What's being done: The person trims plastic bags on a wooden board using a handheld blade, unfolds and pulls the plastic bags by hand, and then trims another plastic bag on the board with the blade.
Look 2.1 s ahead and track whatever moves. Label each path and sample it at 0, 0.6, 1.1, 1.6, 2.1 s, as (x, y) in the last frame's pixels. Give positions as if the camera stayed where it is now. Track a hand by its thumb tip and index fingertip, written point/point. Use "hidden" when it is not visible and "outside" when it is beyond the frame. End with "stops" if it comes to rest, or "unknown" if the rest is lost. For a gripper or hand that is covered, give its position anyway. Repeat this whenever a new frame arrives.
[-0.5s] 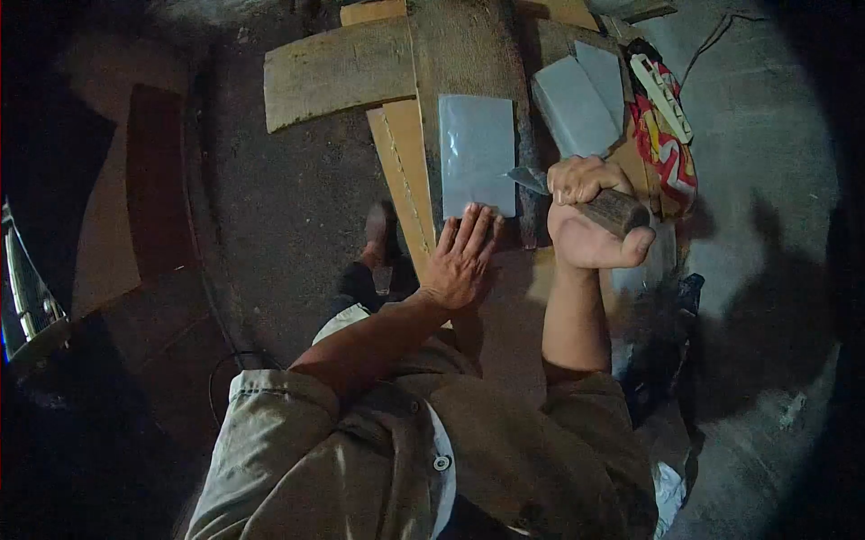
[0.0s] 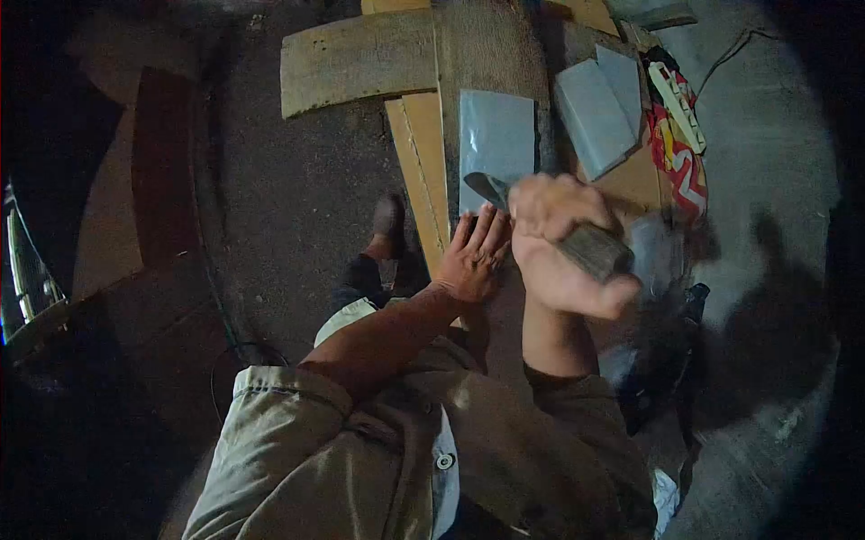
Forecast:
wooden-handled blade: (557, 227) (593, 227) (611, 225) (560, 251) (568, 225)
right hand: (632, 295)/(546, 226) (668, 306)/(589, 234) (675, 285)/(608, 229) (652, 325)/(565, 258) (647, 282)/(562, 222)

